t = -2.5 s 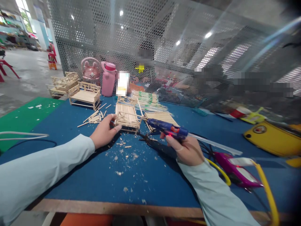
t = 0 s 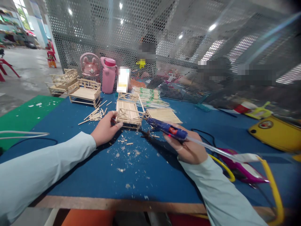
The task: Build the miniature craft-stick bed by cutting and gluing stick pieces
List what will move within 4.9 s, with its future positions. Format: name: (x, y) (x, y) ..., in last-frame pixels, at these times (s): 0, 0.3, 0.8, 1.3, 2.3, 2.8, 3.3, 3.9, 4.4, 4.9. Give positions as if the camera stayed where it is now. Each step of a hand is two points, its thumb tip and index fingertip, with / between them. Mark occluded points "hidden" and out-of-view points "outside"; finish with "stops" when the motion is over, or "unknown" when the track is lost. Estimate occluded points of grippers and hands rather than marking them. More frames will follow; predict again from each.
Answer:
blue hot glue gun: (169, 130) (174, 129) (180, 128) (168, 110) (171, 114) stops
dark-handled cutting pliers: (156, 141) (156, 141) (156, 141) (156, 141) (155, 138) (161, 142) (198, 127) (211, 136) (198, 135) (173, 139)
left hand: (122, 124)/(121, 118) (122, 124)/(121, 118) (122, 123)/(122, 118) (119, 124)/(119, 113) (93, 99)/(92, 108) (108, 125)/(101, 128) (96, 116)/(95, 115) (99, 119)/(97, 119) (98, 117)/(97, 118) (104, 114)/(105, 118)
right hand: (164, 136)/(159, 123) (167, 135)/(163, 123) (172, 132)/(167, 128) (168, 114)/(171, 108) (163, 145)/(161, 147) (160, 143)/(163, 144) (190, 136)/(192, 148) (207, 133)/(187, 138) (179, 145)/(182, 128) (170, 147)/(163, 129)

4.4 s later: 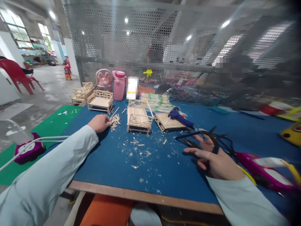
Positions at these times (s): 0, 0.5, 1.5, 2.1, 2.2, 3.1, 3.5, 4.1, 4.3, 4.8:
dark-handled cutting pliers: (208, 137) (183, 142) (168, 131) (155, 141) (155, 142) (150, 145) (148, 145) (158, 137) stops
short wooden stick: hidden hidden (125, 116) (143, 136) (143, 136) (142, 138) (142, 137) hidden hidden hidden
left hand: (111, 123)/(110, 124) (116, 120)/(117, 123) (127, 119)/(128, 121) (147, 144)/(144, 148) (147, 144)/(143, 149) (147, 141)/(138, 154) (144, 139)/(136, 151) (110, 116)/(108, 113) (110, 116)/(110, 115) (112, 123)/(114, 124)
right hand: (191, 148)/(193, 132) (182, 151)/(174, 133) (167, 140)/(160, 123) (159, 149)/(149, 136) (159, 150)/(148, 137) (153, 150)/(148, 146) (152, 150)/(147, 144) (161, 146)/(153, 136) stops

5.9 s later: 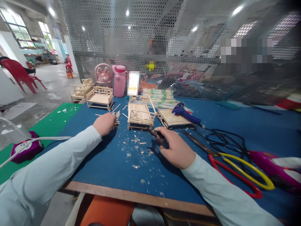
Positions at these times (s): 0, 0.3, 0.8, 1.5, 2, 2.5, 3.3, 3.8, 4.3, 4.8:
dark-handled cutting pliers: (158, 137) (158, 137) (158, 138) (159, 136) (156, 135) (156, 138) (156, 140) (153, 142) (158, 133) (157, 137)
thin wooden stick: hidden hidden hidden (119, 112) (141, 128) (147, 133) (149, 132) (148, 134) (148, 133) (140, 131)
left hand: (112, 122)/(113, 124) (112, 122)/(113, 124) (110, 122)/(112, 121) (118, 112)/(119, 119) (142, 131)/(136, 140) (146, 136)/(141, 147) (149, 137)/(146, 149) (150, 137)/(142, 150) (148, 134)/(138, 146) (143, 133)/(144, 139)
right hand: (162, 146)/(153, 135) (162, 146)/(153, 135) (162, 146)/(153, 135) (162, 146)/(151, 130) (161, 146)/(150, 131) (161, 148)/(150, 135) (160, 149)/(149, 137) (156, 149)/(149, 140) (161, 141)/(157, 134) (166, 146)/(158, 130)

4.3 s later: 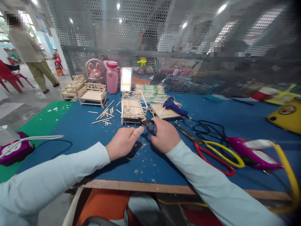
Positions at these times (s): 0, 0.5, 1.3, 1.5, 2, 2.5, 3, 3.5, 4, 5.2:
dark-handled cutting pliers: (150, 127) (150, 130) (151, 130) (150, 131) (149, 131) (146, 136) (145, 137) (143, 135) (150, 130) (147, 128)
thin wooden stick: (141, 127) (133, 126) (137, 129) (141, 127) (141, 127) (140, 130) (140, 130) (139, 128) (135, 127) (135, 120)
left hand: (141, 128)/(132, 139) (136, 127)/(137, 132) (141, 138)/(138, 132) (140, 131)/(136, 142) (140, 131)/(136, 143) (144, 135)/(137, 144) (142, 133)/(133, 147) (141, 131)/(131, 144) (136, 126)/(135, 133) (135, 121)/(130, 118)
right hand: (153, 133)/(150, 127) (158, 138)/(150, 124) (155, 138)/(144, 126) (154, 139)/(143, 127) (154, 141)/(142, 128) (151, 142)/(140, 134) (148, 142)/(140, 135) (147, 141)/(141, 132) (152, 136)/(146, 127) (151, 137)/(143, 123)

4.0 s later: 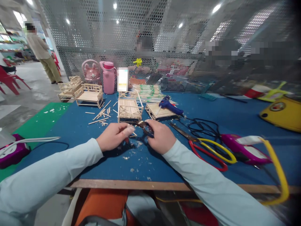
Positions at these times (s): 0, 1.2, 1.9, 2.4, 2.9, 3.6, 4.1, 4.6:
dark-handled cutting pliers: (146, 129) (144, 127) (145, 129) (146, 131) (144, 132) (142, 134) (140, 134) (139, 133)
thin wooden stick: (132, 127) (131, 120) (135, 124) (135, 127) (137, 126) (135, 129) stops
left hand: (132, 126)/(131, 133) (131, 120)/(126, 118) (139, 126)/(136, 125) (137, 132)/(137, 133) (135, 129)/(131, 141) (136, 131)/(133, 140) (135, 129)/(129, 142) (135, 128)/(129, 140)
right hand: (148, 135)/(142, 127) (147, 136)/(140, 122) (148, 137)/(139, 126) (148, 138)/(139, 127) (149, 141)/(138, 129) (147, 141)/(138, 133) (144, 140)/(138, 132) (144, 138)/(140, 131)

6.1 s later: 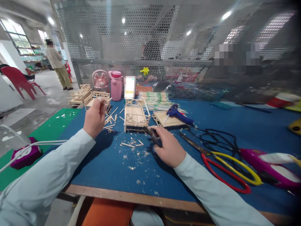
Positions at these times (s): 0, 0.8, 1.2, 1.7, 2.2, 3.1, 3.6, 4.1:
dark-handled cutting pliers: (154, 136) (152, 139) (152, 141) (150, 142) (149, 138) (153, 140) stops
thin wooden stick: (108, 101) (142, 133) (143, 133) (145, 135) (144, 132) (132, 130) (139, 134) (143, 135)
left hand: (108, 107)/(109, 105) (145, 137)/(141, 139) (145, 138)/(141, 141) (145, 136)/(138, 149) (144, 132)/(138, 145) (134, 133)/(137, 135) (143, 138)/(140, 146) (144, 143)/(138, 149)
right hand: (157, 146)/(148, 130) (156, 148)/(146, 135) (156, 149)/(145, 138) (153, 147)/(146, 138) (154, 145)/(150, 136) (163, 147)/(154, 133) (158, 148)/(145, 131) (158, 147)/(147, 136)

